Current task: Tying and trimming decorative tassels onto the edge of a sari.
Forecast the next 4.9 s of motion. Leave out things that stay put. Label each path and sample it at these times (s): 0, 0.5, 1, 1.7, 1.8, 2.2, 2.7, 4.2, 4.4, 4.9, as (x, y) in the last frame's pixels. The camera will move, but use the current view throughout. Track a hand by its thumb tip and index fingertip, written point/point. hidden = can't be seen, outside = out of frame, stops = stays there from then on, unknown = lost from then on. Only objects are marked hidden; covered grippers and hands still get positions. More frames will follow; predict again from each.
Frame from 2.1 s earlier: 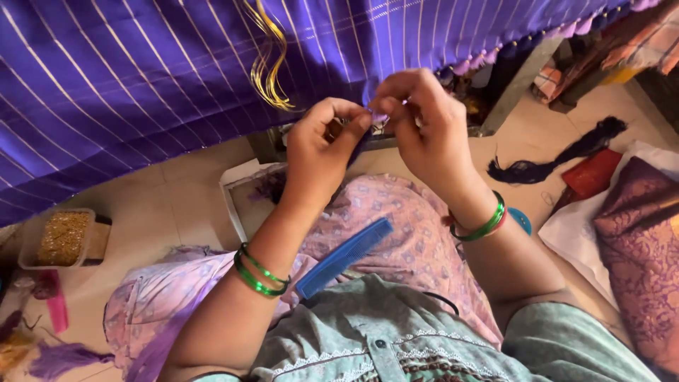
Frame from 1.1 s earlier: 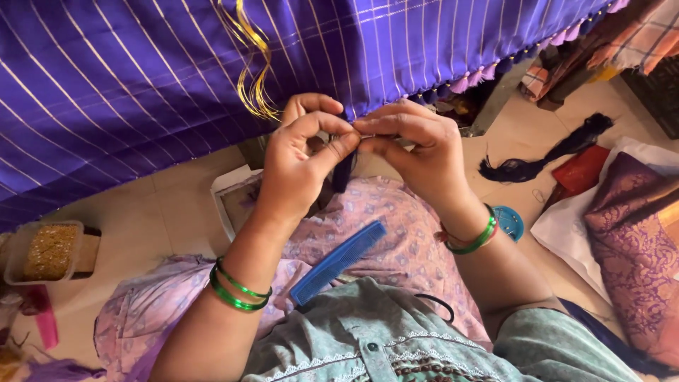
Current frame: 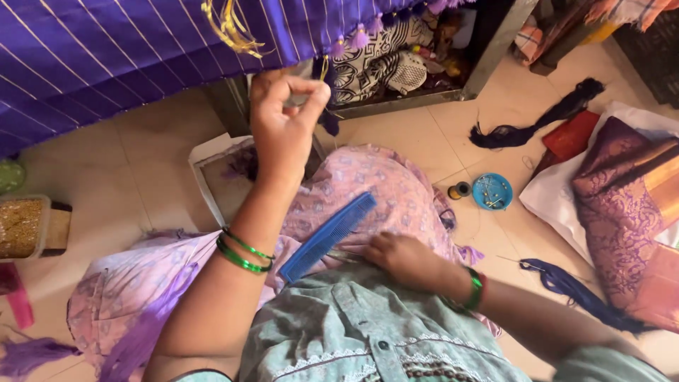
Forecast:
black-handled scissors: (355, 258) (393, 265) (419, 170) (419, 132) (427, 132) (451, 88) (396, 69) hidden (377, 265) (377, 265)
dark navy thread bundle: (330, 111) (323, 114) (317, 116) (324, 117) (320, 96) (322, 96) (322, 107) (272, 280) (260, 251) (361, 103)
gold thread strand: (324, 70) (324, 61) (306, 66) hidden hidden hidden hidden hidden hidden hidden
left hand: (324, 87)/(317, 89) (318, 71)/(315, 74) (293, 80)/(289, 81) (301, 84)/(298, 82) (304, 71)/(301, 65) (323, 61)/(329, 64) (321, 84)/(331, 83) (238, 282)/(253, 281) (214, 259)/(229, 257) (219, 223)/(216, 234)
right hand: (374, 262)/(365, 250) (437, 303)/(417, 278) (452, 218)/(451, 212) (451, 177)/(454, 172) (459, 176)/(466, 165) (483, 138)/(488, 102) (444, 119)/(452, 67) (301, 255)/(289, 258) (308, 225)/(296, 223) (322, 131)/(319, 124)

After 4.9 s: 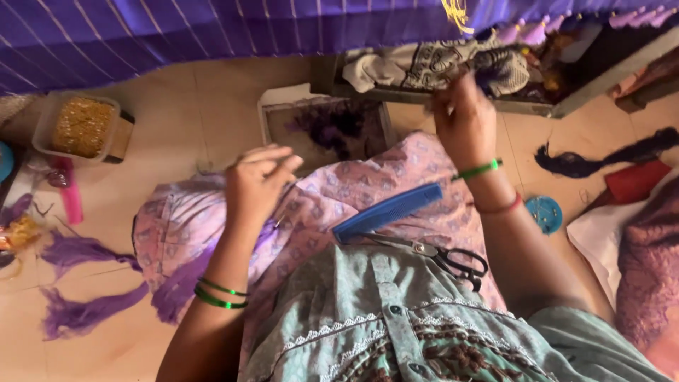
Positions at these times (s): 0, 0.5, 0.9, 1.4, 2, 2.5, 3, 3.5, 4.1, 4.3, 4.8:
dark navy thread bundle: (486, 80) (420, 153) (477, 141) (472, 108) (463, 99) (446, 99) (443, 104) (453, 98) (546, 12) (553, 25) (454, 123)
thin metal crochet hook: (273, 227) hidden hidden hidden hidden (478, 70) (529, 50) (551, 29) outside outside hidden
left hand: (300, 163)/(292, 173) (370, 180)/(369, 172) (486, 46)/(481, 46) (469, 58)/(468, 51) (465, 69)/(468, 64) (466, 61)/(461, 86) (470, 61)/(476, 69) (469, 50)/(483, 62) (456, 48)/(465, 65) (456, 49)/(461, 82) (461, 78)/(470, 69)
right hand: (433, 98)/(433, 89) (529, 100)/(523, 101) (495, 121)/(493, 113) (477, 77)/(473, 82) (472, 78)/(474, 74) (489, 71)/(476, 77) (507, 45)/(519, 42) (542, 21)/(541, 29) outside outside (490, 170)/(483, 176)

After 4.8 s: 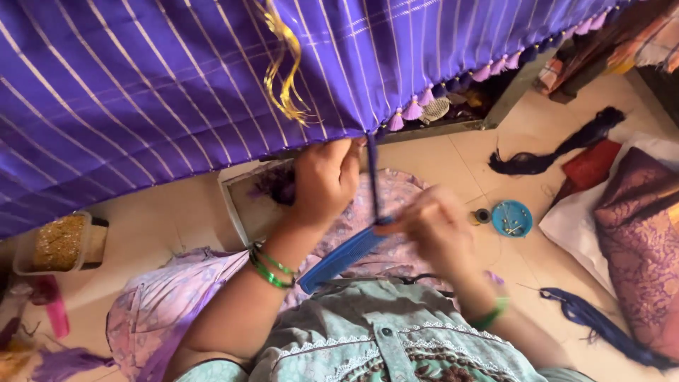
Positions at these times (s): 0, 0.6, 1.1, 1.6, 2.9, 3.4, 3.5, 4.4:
blue comb: (343, 258) (343, 258) (343, 258) (386, 180) (419, 139) (426, 127) (428, 142) (348, 259)
dark navy thread bundle: (373, 175) (354, 148) (330, 155) (351, 142) (351, 144) (349, 148) (351, 135) (355, 153)
left hand: (360, 141)/(365, 132) (345, 141)/(346, 134) (347, 110)/(336, 127) (356, 105)/(360, 113) (353, 109)/(359, 121) (352, 108)/(352, 121) (352, 107)/(356, 116) (353, 122)/(359, 131)
right hand: (417, 208)/(415, 214) (363, 109)/(354, 97) (365, 197)/(366, 195) (390, 193)/(372, 189) (402, 133)/(395, 138) (405, 133)/(384, 122) (398, 156)/(385, 152) (365, 132)/(364, 140)

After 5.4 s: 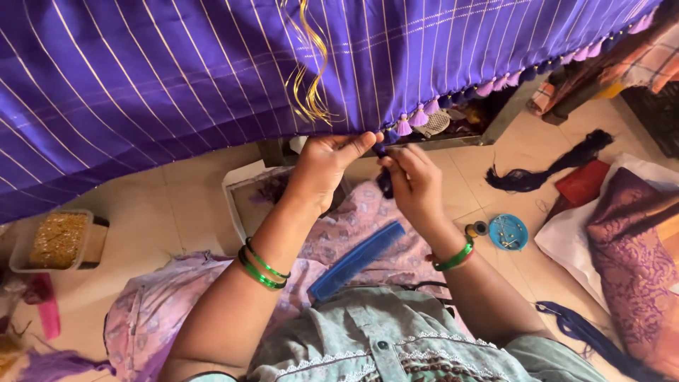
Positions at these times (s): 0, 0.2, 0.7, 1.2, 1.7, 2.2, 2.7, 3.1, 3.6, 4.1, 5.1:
dark navy thread bundle: (384, 172) (369, 156) (369, 167) (367, 175) (361, 174) (356, 170) (350, 166) (355, 170) (347, 174) (341, 178) (330, 186)
gold thread strand: hidden hidden hidden hidden (384, 151) (381, 165) (379, 178) (384, 165) (390, 148) (378, 147) (355, 143)
left hand: (370, 137)/(375, 132) (372, 136)/(374, 133) (373, 135)/(371, 137) (363, 134)/(369, 138) (363, 135)/(369, 139) (353, 138)/(360, 141) (351, 128)/(358, 131) (357, 129)/(353, 145) (363, 142)/(354, 154) (351, 138)/(357, 138) (347, 143)/(345, 139)
right hand: (390, 154)/(387, 156) (418, 121)/(422, 117) (365, 50)/(377, 47) (485, 178)/(475, 179) (405, 170)/(398, 159) (364, 187)/(334, 133) (423, 202)/(419, 186) (448, 188)/(449, 160) (421, 158)/(421, 145) (334, 127)/(318, 126) (370, 150)/(366, 151)

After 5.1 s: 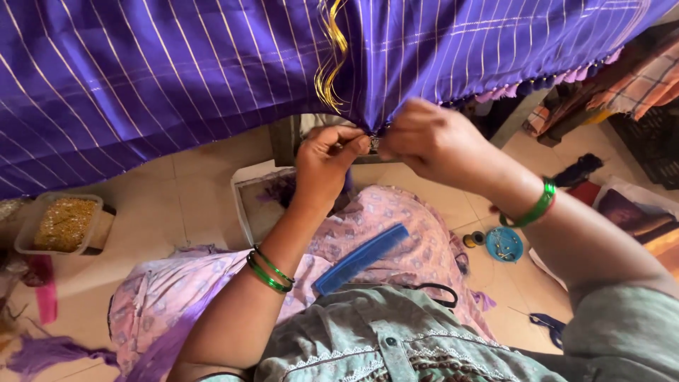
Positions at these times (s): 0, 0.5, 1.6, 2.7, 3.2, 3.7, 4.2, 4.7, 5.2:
dark navy thread bundle: (347, 180) hidden (367, 162) hidden (391, 148) (410, 143) stops
left hand: (366, 140)/(364, 136) (370, 135)/(365, 132) (373, 139)/(373, 137) (371, 133)/(367, 127) (367, 133)/(367, 128) (357, 120)/(355, 132) (374, 134)/(369, 135) (375, 137)/(375, 134) (367, 134)/(360, 138)
right hand: (390, 146)/(387, 147) (370, 117)/(370, 112) (387, 118)/(390, 116) (371, 111)/(373, 112) (382, 128)/(382, 124) (379, 124)/(379, 130) (378, 129)/(380, 130) (391, 127)/(389, 121) (382, 135)/(373, 122)

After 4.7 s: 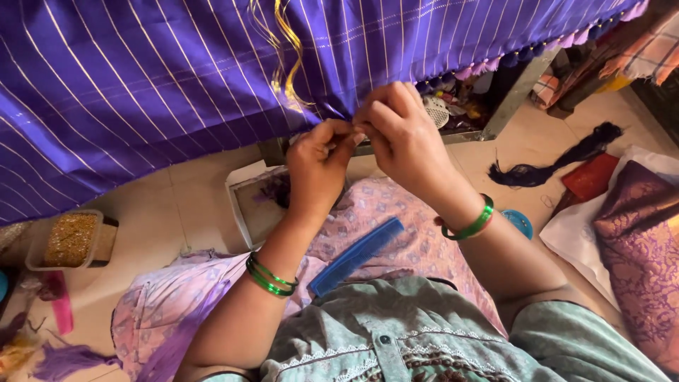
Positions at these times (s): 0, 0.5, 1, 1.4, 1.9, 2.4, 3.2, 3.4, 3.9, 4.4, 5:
dark navy thread bundle: (362, 151) (362, 151) (362, 151) (362, 151) (362, 151) (362, 151) (358, 140) (351, 169) (345, 151) (352, 162) (359, 159)
gold thread strand: (355, 129) (355, 131) (354, 132) (356, 131) (358, 128) (361, 125) (363, 123) (364, 122) (339, 113) (354, 127) (358, 128)
left hand: (358, 134)/(357, 131) (349, 132)/(343, 137) (356, 136)/(354, 138) (359, 155)/(362, 148) (347, 139)/(358, 116) (352, 125)/(348, 117) (356, 124)/(351, 118) (360, 132)/(354, 125) (345, 125)/(342, 127) (350, 133)/(345, 132) (354, 134)/(346, 132)
right hand: (370, 124)/(366, 119) (362, 133)/(350, 121) (364, 138)/(360, 127) (374, 109)/(373, 105) (371, 134)/(372, 130) (380, 129)/(373, 121) (369, 139)/(363, 130) (376, 117)/(370, 106) (358, 128)/(347, 118) (371, 131)/(368, 121) (375, 135)/(371, 127)

